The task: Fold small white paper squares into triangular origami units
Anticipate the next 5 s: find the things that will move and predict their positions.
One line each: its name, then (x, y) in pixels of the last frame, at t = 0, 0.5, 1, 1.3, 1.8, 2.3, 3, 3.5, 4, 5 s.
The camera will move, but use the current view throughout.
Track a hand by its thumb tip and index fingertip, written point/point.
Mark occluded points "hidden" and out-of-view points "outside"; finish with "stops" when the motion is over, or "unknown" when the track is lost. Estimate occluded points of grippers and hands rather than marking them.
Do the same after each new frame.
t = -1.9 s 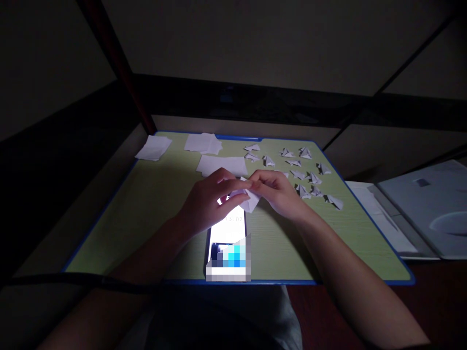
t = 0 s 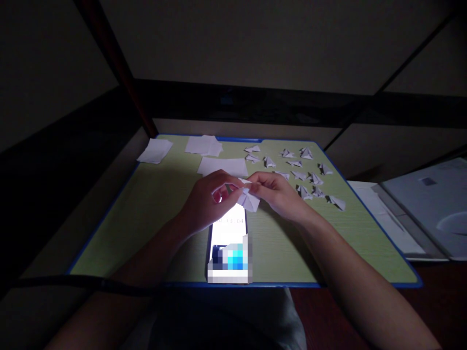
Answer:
left hand: (239, 194)/(241, 191) (236, 189)/(235, 188) (236, 189)/(233, 188) (236, 189)/(232, 189) (238, 189)/(232, 187) (237, 188)/(234, 192) (236, 191)/(231, 196) stops
right hand: (244, 187)/(248, 194) (242, 186)/(247, 196) (241, 187)/(245, 195) (241, 187)/(244, 194) (240, 187)/(244, 194) (241, 187)/(245, 195) (240, 187)/(245, 196) (235, 197)/(241, 198) (236, 196)/(241, 197) (237, 193)/(244, 196)

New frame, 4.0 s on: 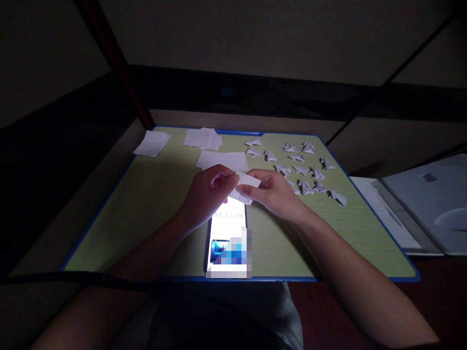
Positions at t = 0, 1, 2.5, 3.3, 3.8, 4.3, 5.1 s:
right hand: (236, 190)/(241, 191) (237, 187)/(243, 191) (241, 182)/(244, 183) (243, 177)/(244, 183) (242, 181)/(246, 188) (244, 180)/(245, 189) (240, 180)/(243, 187)

